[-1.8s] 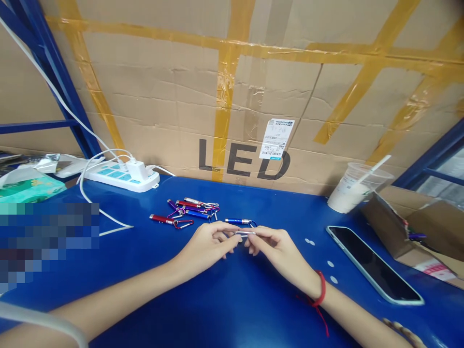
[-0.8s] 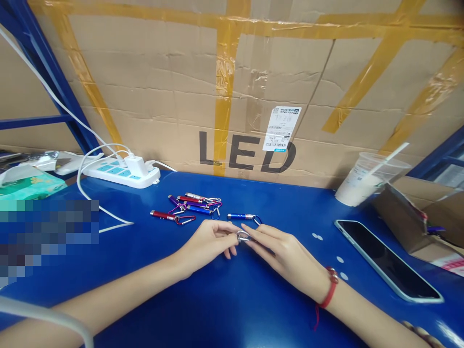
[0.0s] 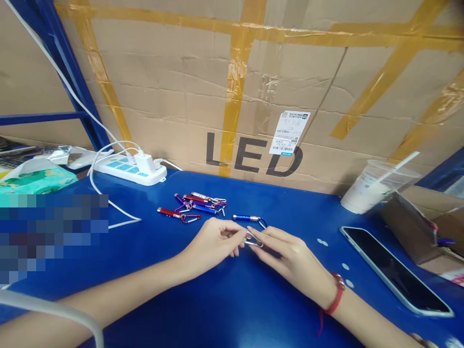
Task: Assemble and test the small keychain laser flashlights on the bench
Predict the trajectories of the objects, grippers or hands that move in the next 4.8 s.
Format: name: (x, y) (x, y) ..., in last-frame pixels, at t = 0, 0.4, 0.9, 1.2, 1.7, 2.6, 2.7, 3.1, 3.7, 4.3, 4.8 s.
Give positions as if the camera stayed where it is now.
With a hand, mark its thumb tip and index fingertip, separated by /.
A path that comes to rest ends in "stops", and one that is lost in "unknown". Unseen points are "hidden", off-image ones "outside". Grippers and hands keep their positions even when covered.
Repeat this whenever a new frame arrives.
silver keychain flashlight: (248, 238) (249, 244) (249, 244) (251, 238) (250, 236) (247, 228) (247, 229) (238, 237) (231, 229) stops
blue keychain flashlight: (244, 217) (244, 217) (244, 217) (244, 217) (244, 217) (244, 217) (244, 217) (243, 218) (241, 219) (252, 220) (255, 222)
left hand: (247, 233)/(246, 247) (249, 238)/(245, 257) (249, 238)/(250, 254) (252, 236)/(259, 241) (259, 245)/(246, 224) (259, 235)/(256, 236) (261, 242)/(259, 242) (250, 229)/(247, 221) (233, 220)/(234, 213) (246, 243)/(253, 220) (243, 230)/(250, 216)
right hand: (256, 248)/(244, 232) (254, 250)/(251, 243) (255, 250)/(251, 251) (258, 244)/(254, 250) (259, 244)/(250, 241) (259, 234)/(244, 224) (257, 234)/(243, 225) (263, 225)/(250, 216) (258, 229)/(248, 224) (258, 226)/(253, 223) (258, 226)/(257, 224)

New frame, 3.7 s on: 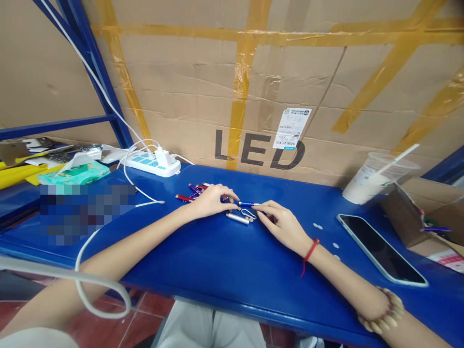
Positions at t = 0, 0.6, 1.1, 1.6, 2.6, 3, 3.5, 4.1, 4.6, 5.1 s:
blue keychain flashlight: (245, 204) (255, 206) (257, 207) (255, 198) (224, 193) (217, 201) (211, 201) (211, 210) (211, 212) (212, 206)
left hand: (239, 204)/(239, 199) (249, 222)/(255, 205) (247, 212)/(253, 202) (247, 210)/(252, 194) (220, 200)/(220, 207) (222, 200)/(221, 207) (221, 199)/(220, 209) (220, 206)/(225, 212) (222, 209)/(226, 217) (222, 204)/(228, 206)
right hand: (259, 212)/(251, 208) (260, 210)/(256, 208) (260, 210)/(259, 209) (265, 202)/(259, 200) (231, 190)/(227, 204) (222, 205)/(218, 206) (224, 206)/(218, 201) (222, 214)/(216, 205) (221, 217)/(224, 219) (227, 205)/(222, 207)

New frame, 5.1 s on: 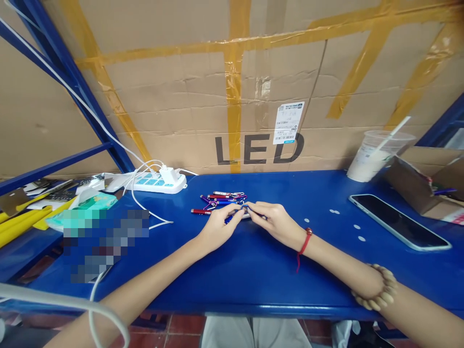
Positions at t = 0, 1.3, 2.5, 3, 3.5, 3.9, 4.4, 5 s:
blue keychain flashlight: (233, 215) (241, 214) (247, 211) (243, 222) (242, 219) (249, 230) (246, 227) (244, 226)
left hand: (243, 211)/(248, 211) (246, 214)/(242, 213) (250, 210)/(241, 222) (251, 223)/(250, 222) (244, 222)/(243, 216) (254, 236)/(252, 230) (249, 222)/(249, 214) (217, 194)/(220, 195)
right hand: (249, 211)/(243, 213) (251, 202)/(252, 213) (249, 206)/(246, 211) (258, 197)/(254, 198) (258, 201)/(253, 204) (259, 204)/(256, 206) (269, 200)/(266, 199) (259, 206)/(253, 205)

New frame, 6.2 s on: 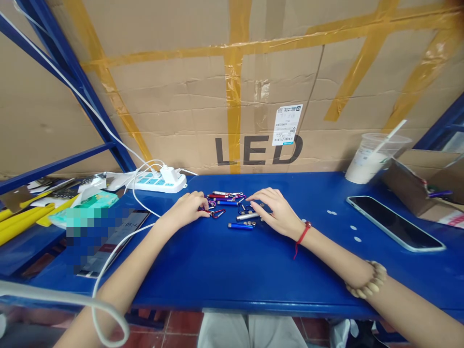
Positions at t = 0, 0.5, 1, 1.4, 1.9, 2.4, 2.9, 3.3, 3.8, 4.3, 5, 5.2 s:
red keychain flashlight: (204, 212) (232, 205) (234, 205) (234, 205) (233, 212) (234, 212) (238, 220) (232, 210) (236, 214) (238, 214) (238, 219) (236, 215)
left hand: (211, 213)/(207, 211) (235, 209)/(238, 208) (236, 206)/(238, 208) (234, 205)/(240, 204) (237, 210)/(238, 215) (240, 212)/(241, 214) (245, 220)/(246, 219) (238, 210)/(238, 208) (241, 215)/(241, 213) (241, 215)/(244, 213) (243, 221)/(244, 216) (241, 218)/(244, 211)
right hand: (253, 203)/(247, 203) (240, 224)/(240, 211) (248, 211)/(239, 201) (249, 210)/(236, 199) (243, 219)/(238, 214) (247, 212)/(242, 215) (254, 199)/(247, 195) (272, 197)/(269, 201) (245, 207)/(243, 210) (244, 207)/(243, 208) (255, 196)/(252, 197) (261, 193)/(255, 195)

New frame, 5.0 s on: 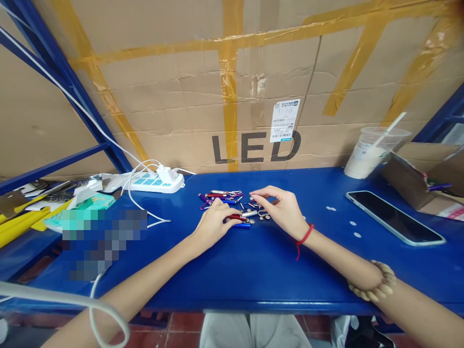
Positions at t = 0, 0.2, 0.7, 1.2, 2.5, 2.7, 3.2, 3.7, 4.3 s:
red keychain flashlight: (236, 218) (234, 214) (243, 233) stops
left hand: (241, 220)/(243, 215) (239, 217)/(242, 210) (250, 240)/(254, 231) (235, 211)/(237, 205) (228, 202)/(230, 198) (227, 202)/(230, 199) (225, 200)/(228, 198) (230, 205)/(233, 206) (236, 199)/(236, 201)
right hand: (253, 194)/(250, 196) (259, 191)/(253, 193) (264, 198)/(261, 202) (252, 205)/(250, 210) (242, 211)/(239, 200) (245, 205)/(241, 203) (255, 197)/(243, 189) (255, 194)/(245, 191) (253, 199)/(240, 191)

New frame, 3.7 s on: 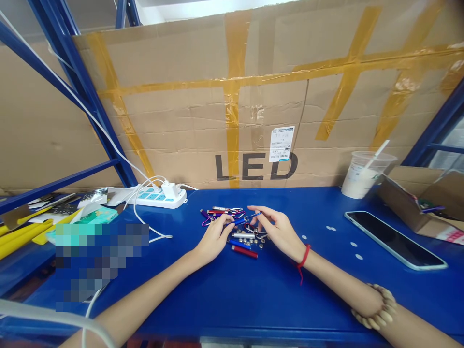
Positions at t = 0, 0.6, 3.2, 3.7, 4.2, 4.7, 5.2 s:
blue keychain flashlight: (236, 221) (234, 219) (222, 216) (221, 217) (226, 220) (232, 225) (231, 226)
left hand: (232, 222)/(235, 223) (238, 216)/(237, 219) (228, 212)/(227, 219) (229, 213)/(228, 218) (232, 214)/(235, 219) (234, 219)/(234, 224) (238, 224)/(234, 231)

